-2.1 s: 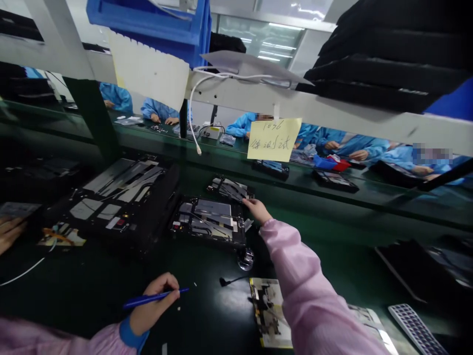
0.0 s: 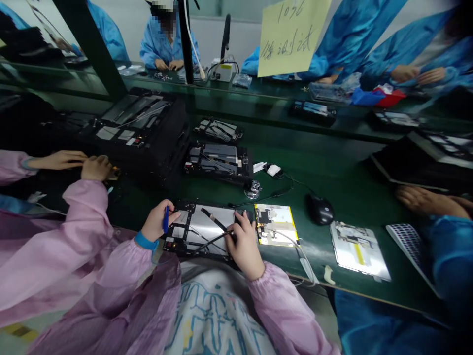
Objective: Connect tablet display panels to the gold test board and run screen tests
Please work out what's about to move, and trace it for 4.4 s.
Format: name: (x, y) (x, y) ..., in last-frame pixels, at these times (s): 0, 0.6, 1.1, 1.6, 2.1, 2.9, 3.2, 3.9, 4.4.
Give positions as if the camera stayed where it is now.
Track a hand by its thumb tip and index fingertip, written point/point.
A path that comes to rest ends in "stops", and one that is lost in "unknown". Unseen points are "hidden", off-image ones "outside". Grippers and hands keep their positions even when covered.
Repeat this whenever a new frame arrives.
blue pen: (166, 219) (148, 238) (135, 311) (162, 242) (174, 210) (262, 218) (270, 217) (262, 219) (263, 220)
tablet display panel: (208, 232) (202, 247) (229, 246) (243, 224) (252, 208) stops
left hand: (180, 214)/(172, 212) (168, 215)/(154, 224) (171, 275)/(176, 265) unknown
right hand: (228, 233)/(225, 231) (249, 266)/(230, 259) (281, 225)/(252, 243) unknown

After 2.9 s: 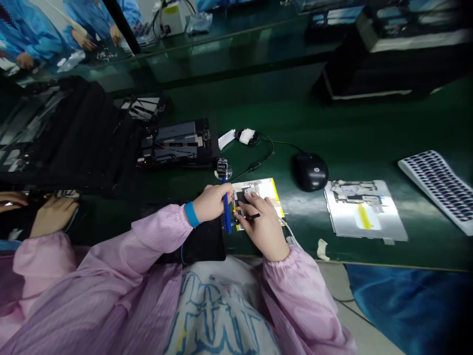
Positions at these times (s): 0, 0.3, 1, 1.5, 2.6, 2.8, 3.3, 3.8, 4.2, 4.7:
blue pen: (227, 210) (236, 206) (232, 209) (233, 209) (242, 232) (231, 226) (245, 237) (234, 218) stops
white USB cable: (289, 228) (289, 228) (289, 228) (289, 228) (268, 208) (265, 207) (271, 210) (292, 225) stops
left hand: (229, 199)/(228, 200) (235, 195)/(234, 196) (231, 202)/(232, 202) (232, 203)/(233, 204) (254, 218)/(243, 217) (249, 215)/(235, 213) (257, 227)/(247, 224) (237, 207)/(233, 208) stops
right hand: (237, 215)/(237, 204) (241, 213)/(240, 203) (241, 214)/(240, 202) (240, 214)/(241, 202) (253, 220)/(254, 226) (250, 218)/(252, 220) (261, 226)/(261, 223) (249, 218)/(243, 211) stops

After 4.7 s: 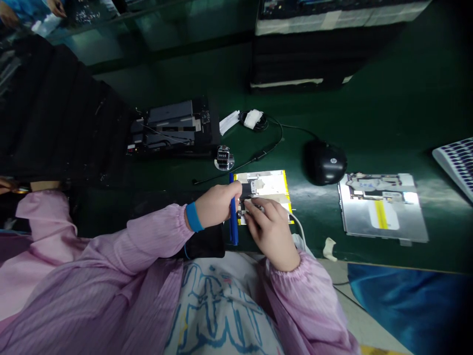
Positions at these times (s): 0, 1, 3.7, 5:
blue pen: (234, 213) (234, 214) (110, 194) (112, 193)
stack of black trays: (316, 55) (316, 55) (192, 84) (165, 83)
white-edged black tray holding a panel: (340, 14) (340, 14) (199, 50) (176, 55)
left hand: (237, 204)/(234, 202) (236, 204)/(233, 202) (121, 190)/(130, 190) (125, 188)/(130, 188)
right hand: (248, 215)/(243, 202) (245, 216)/(242, 203) (235, 35)/(232, 60) (206, 47)/(214, 54)

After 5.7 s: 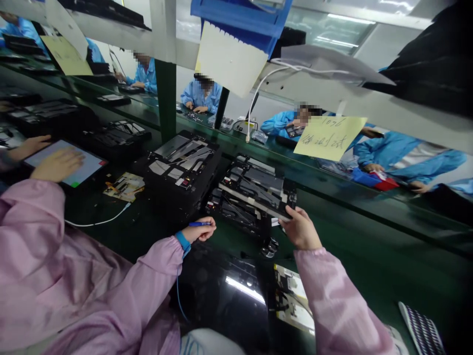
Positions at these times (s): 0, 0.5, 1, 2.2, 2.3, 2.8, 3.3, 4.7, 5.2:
blue pen: (200, 224) (200, 223) (198, 228) (190, 235) (190, 235) (192, 237) stops
tablet display panel: (225, 293) (225, 293) (225, 293) (230, 283) (228, 284) (232, 288) (232, 290) (232, 286) (235, 285)
white-edged black tray holding a panel: (257, 191) (245, 207) stops
left hand: (218, 228)/(212, 228) (219, 227)/(212, 227) (217, 230)/(212, 226) (209, 235)/(200, 232) (208, 236)/(199, 232) (207, 238)/(202, 236) (209, 240)/(203, 237) (209, 238)/(204, 235) (211, 236)/(206, 234)
right hand: (286, 205)/(296, 210) (278, 221)/(284, 225) (313, 298)/(310, 296) (295, 296)/(313, 276) (290, 308)/(311, 285) (229, 328)/(246, 289) (214, 320)/(210, 298) (219, 316)/(216, 292) unknown

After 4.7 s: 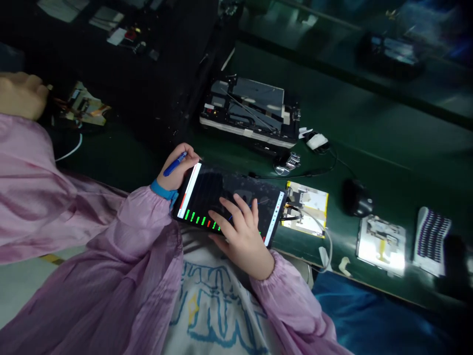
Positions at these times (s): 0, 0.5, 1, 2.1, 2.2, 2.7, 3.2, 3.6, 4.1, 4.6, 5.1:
tablet display panel: (229, 205) (233, 204) (234, 206) (218, 209) (216, 205) (222, 201) (229, 206) (230, 206) (233, 205) (236, 207) (234, 211)
clear plastic film: hidden hidden hidden hidden hidden (204, 195) (270, 260) (216, 230) (276, 197) (276, 193) (261, 216)
left hand: (198, 160)/(192, 158) (201, 158)/(194, 156) (202, 162)/(195, 159) (189, 152)/(189, 154) (189, 151)/(189, 152) (191, 151)/(190, 151) (193, 157)/(192, 157) (194, 156)/(193, 155) (197, 156)/(195, 155) (198, 157)/(196, 156) (202, 164)/(197, 157)

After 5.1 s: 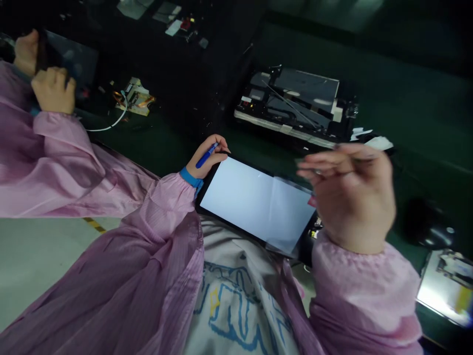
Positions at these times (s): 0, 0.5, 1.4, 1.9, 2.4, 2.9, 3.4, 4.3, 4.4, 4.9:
blue pen: (207, 155) (205, 151) (203, 150) (204, 149) (203, 150) (204, 150) (205, 151) (202, 148) (201, 147) (208, 145)
tablet display panel: (257, 207) (257, 200) (260, 203) (261, 202) (259, 202) (260, 202) (260, 205) (256, 199) (256, 197) (252, 193)
white USB cable: (376, 249) (376, 249) (376, 249) (376, 249) (376, 249) (376, 249) (376, 249) (376, 249) (355, 219) (359, 233)
left hand: (230, 155)/(225, 148) (226, 143)/(224, 147) (227, 143)/(223, 143) (229, 143)/(224, 143) (228, 144)/(223, 143) (228, 144)/(225, 143) (228, 146)/(224, 145) (229, 141)/(224, 139) (229, 140)/(223, 138) (235, 137)/(221, 133)
right hand: (326, 178)/(331, 154) (261, 220)/(253, 213) (299, 234)/(328, 208) (293, 243)/(323, 209) (292, 242)/(319, 207) (292, 243)/(319, 209) (270, 243)/(281, 229) (361, 222)/(356, 213) (352, 219)/(350, 215) (337, 235)/(321, 230)

